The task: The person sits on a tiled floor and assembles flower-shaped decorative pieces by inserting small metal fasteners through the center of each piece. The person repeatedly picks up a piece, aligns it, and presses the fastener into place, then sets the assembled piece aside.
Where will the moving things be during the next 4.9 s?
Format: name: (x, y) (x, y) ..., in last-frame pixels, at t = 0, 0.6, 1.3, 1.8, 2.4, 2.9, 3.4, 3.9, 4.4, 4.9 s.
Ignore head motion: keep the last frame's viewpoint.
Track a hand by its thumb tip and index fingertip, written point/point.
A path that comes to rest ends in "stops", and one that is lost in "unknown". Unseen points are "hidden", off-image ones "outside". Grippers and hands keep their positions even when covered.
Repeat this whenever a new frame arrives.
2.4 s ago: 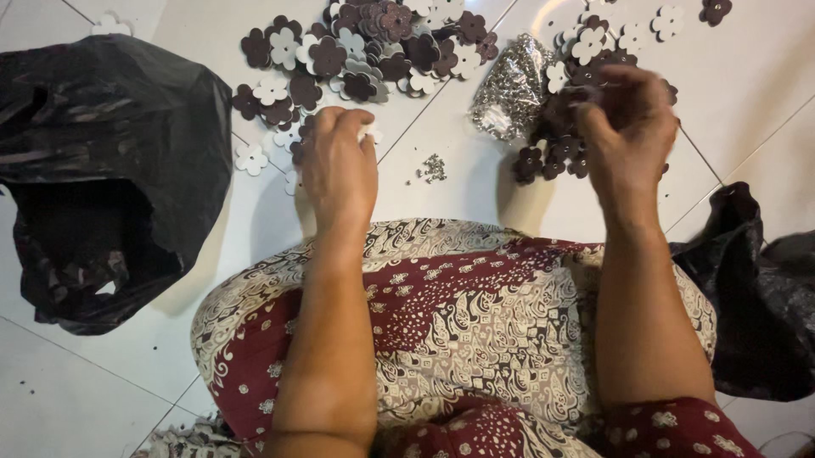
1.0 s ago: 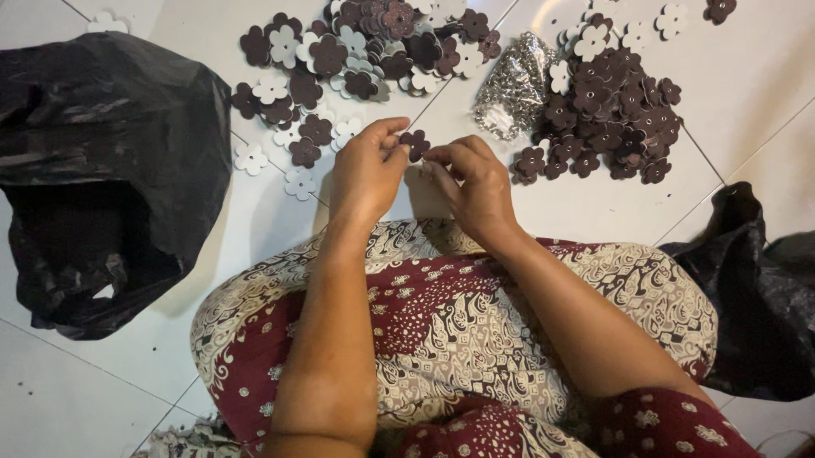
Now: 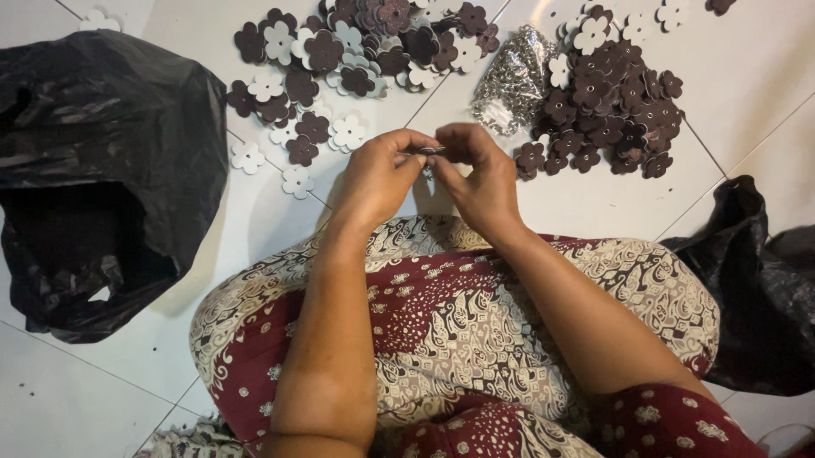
brown and white flower cutout: (428, 151) (430, 151) (538, 108) hidden hidden hidden hidden hidden hidden hidden
brown and white flower cutout: (346, 131) (346, 131) hidden hidden (366, 133) (395, 132) (419, 142) (434, 146) (435, 140) (436, 139)
left hand: (425, 158)/(432, 145) (424, 156)/(420, 123) (357, 135)/(341, 103) (365, 148)/(352, 134) (371, 129)/(366, 118) (406, 114)/(409, 107) (417, 143)/(412, 111) (430, 145)/(433, 113) (429, 143)/(427, 110) (432, 140)/(428, 103)
right hand: (428, 155)/(440, 129) (436, 155)/(430, 126) (547, 105)/(543, 79) (584, 128)/(592, 98) (444, 180)/(441, 168) (437, 168)/(438, 161) (438, 154)/(435, 142) (440, 150)/(436, 135) (441, 157)/(432, 136) (439, 153)/(439, 139)

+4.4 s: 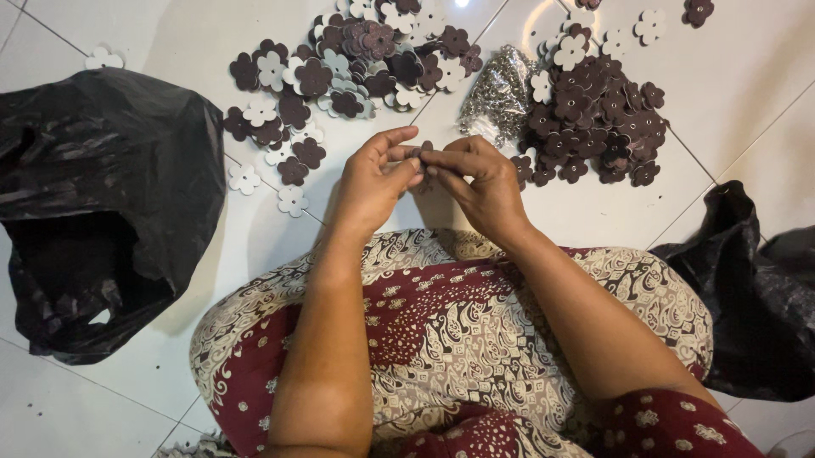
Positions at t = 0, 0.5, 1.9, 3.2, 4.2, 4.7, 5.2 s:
brown and white flower cutout: (425, 155) (427, 155) (429, 163) (429, 166) (561, 95) hidden hidden
brown and white flower cutout: hidden hidden hidden (363, 167) (363, 167) (370, 173) (365, 149)
left hand: (420, 159)/(418, 127) (423, 155)/(419, 120) (422, 166)/(421, 132) (424, 179)/(424, 145) (343, 140)/(332, 114) (380, 190)/(362, 155) (363, 149)/(360, 142)
right hand: (432, 172)/(422, 152) (431, 168)/(430, 155) (429, 169)/(431, 162) (432, 165)/(433, 154) (561, 105)/(572, 77) (444, 188)/(434, 176) (430, 188)/(430, 182)

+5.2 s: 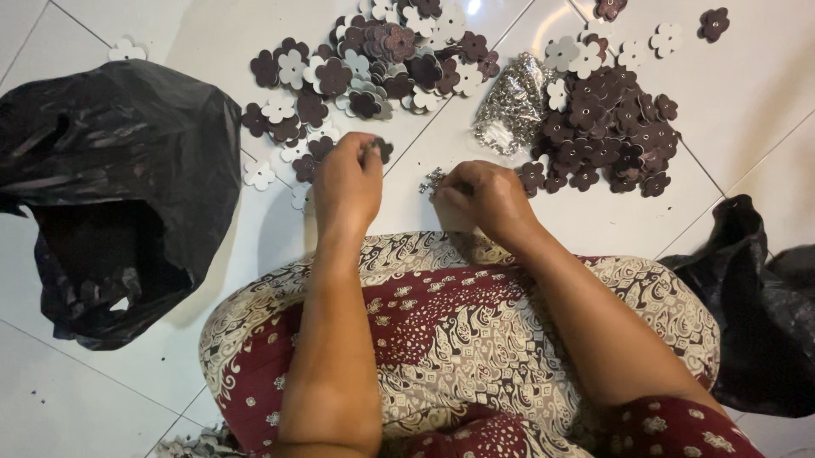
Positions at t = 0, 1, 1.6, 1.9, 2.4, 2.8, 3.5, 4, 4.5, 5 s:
brown and white flower cutout: (378, 150) (422, 167) (436, 162) (441, 163) (444, 161) (440, 165) (443, 176) (522, 135) hidden hidden
brown and white flower cutout: (321, 149) (321, 149) (321, 149) (321, 149) (321, 149) (321, 149) (321, 149) (327, 147) (342, 154) (415, 159)
left hand: (375, 150)/(372, 142) (416, 149)/(424, 146) (431, 165)/(435, 129) (438, 164)/(439, 129) (431, 177)/(440, 141) (426, 170)/(430, 132) (444, 188)/(441, 143) (336, 158)/(320, 125) (338, 159)/(323, 143) (428, 152)/(426, 137)
right hand: (441, 191)/(441, 185) (452, 164)/(448, 158) (445, 164)/(443, 157) (444, 165)/(443, 159) (444, 166)/(451, 156) (457, 159)/(452, 140) (446, 173)/(448, 139) (531, 134)/(529, 102) (461, 161)/(457, 150) (444, 173)/(446, 163)

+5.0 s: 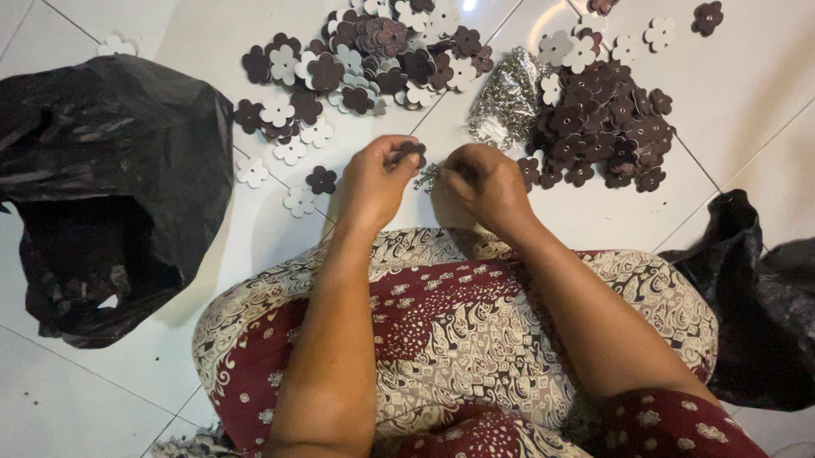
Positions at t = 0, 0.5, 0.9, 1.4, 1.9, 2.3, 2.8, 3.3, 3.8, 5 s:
brown and white flower cutout: (410, 155) (431, 158) (432, 158) (435, 158) (434, 160) (436, 160) (429, 162) (433, 168) (467, 150) hidden
brown and white flower cutout: (321, 179) (321, 179) (321, 179) (321, 179) (321, 179) (321, 179) (321, 179) (321, 179) hidden (356, 135)
left hand: (423, 149)/(421, 133) (427, 157)/(427, 142) (436, 162)/(434, 144) (438, 167)/(438, 149) (431, 164)/(432, 151) (431, 165)/(438, 153) (426, 157)/(432, 139) (437, 172)/(429, 155) (387, 158)/(371, 140) (357, 150)/(358, 132)
right hand: (439, 169)/(442, 160) (444, 167)/(439, 152) (442, 165)/(441, 152) (440, 162)/(448, 152) (438, 158)/(440, 140) (436, 158)/(435, 141) (454, 150)/(438, 135) (437, 168)/(436, 155) (482, 148)/(476, 134) (437, 169)/(438, 164)

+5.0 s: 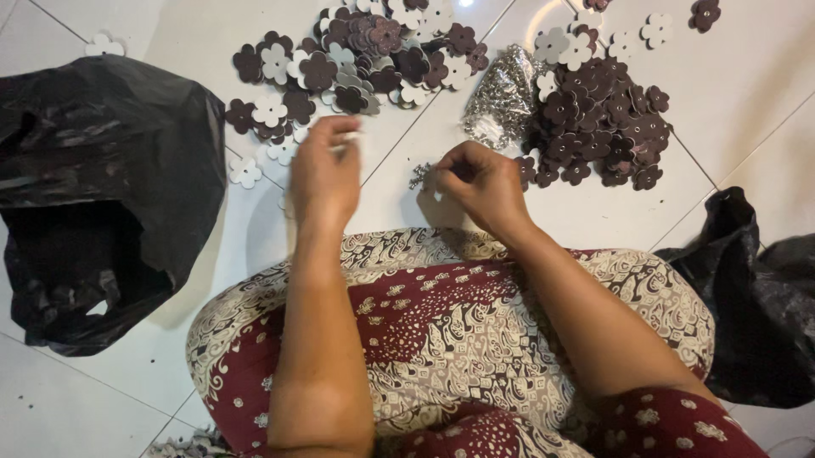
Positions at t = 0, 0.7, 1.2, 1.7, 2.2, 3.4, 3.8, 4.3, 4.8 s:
brown and white flower cutout: (346, 137) (416, 161) (432, 166) (433, 166) (433, 167) (428, 169) (431, 177) (432, 174) (432, 168)
left hand: (352, 149)/(352, 131) (415, 155)/(412, 136) (429, 167)/(421, 129) (426, 158)/(416, 117) (427, 162)/(417, 121) (425, 173)/(413, 123) (433, 187)/(429, 135) (438, 180)/(439, 138) (425, 174)/(415, 121)
right hand: (433, 168)/(434, 163) (440, 161)/(438, 153) (441, 160)/(441, 150) (434, 169)/(437, 160) (433, 173)/(437, 168) (433, 175)/(434, 155) (432, 174)/(436, 153) (440, 177)/(445, 150) (438, 172)/(435, 138)

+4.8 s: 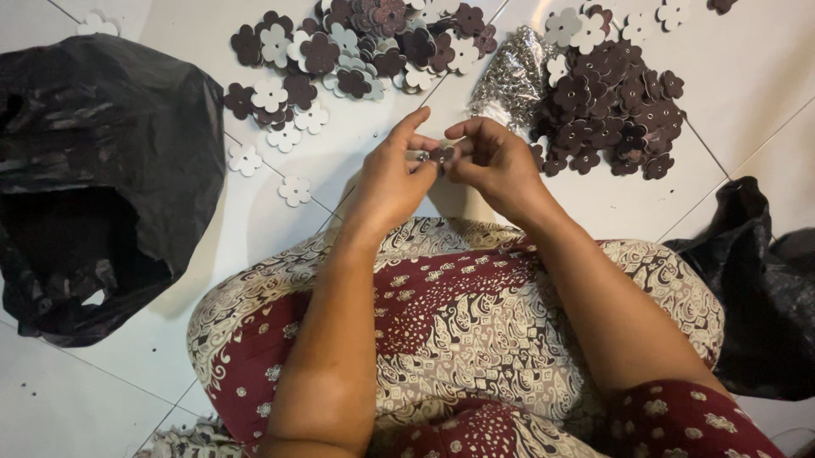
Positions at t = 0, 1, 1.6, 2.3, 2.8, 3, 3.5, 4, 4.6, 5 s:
brown and white flower cutout: (294, 190) (377, 146) (396, 146) (402, 152) (413, 156) (420, 157) (423, 156) (425, 157) (430, 160) (421, 159)
left hand: (429, 162)/(419, 108) (377, 149)/(372, 135) (394, 127)/(391, 132) (401, 147)/(398, 123) (404, 152)/(405, 126) (416, 157)/(416, 130) (420, 163)/(423, 135) (416, 161)/(426, 133) (425, 167)/(433, 137) (423, 163)/(422, 124)
right hand: (443, 160)/(440, 125) (432, 164)/(437, 152) (431, 165)/(431, 153) (432, 168)/(433, 158) (430, 165)/(431, 156) (427, 163)/(428, 154) (427, 165)/(429, 154) (421, 158)/(422, 142) (424, 160)/(428, 148) (425, 157)/(423, 137)

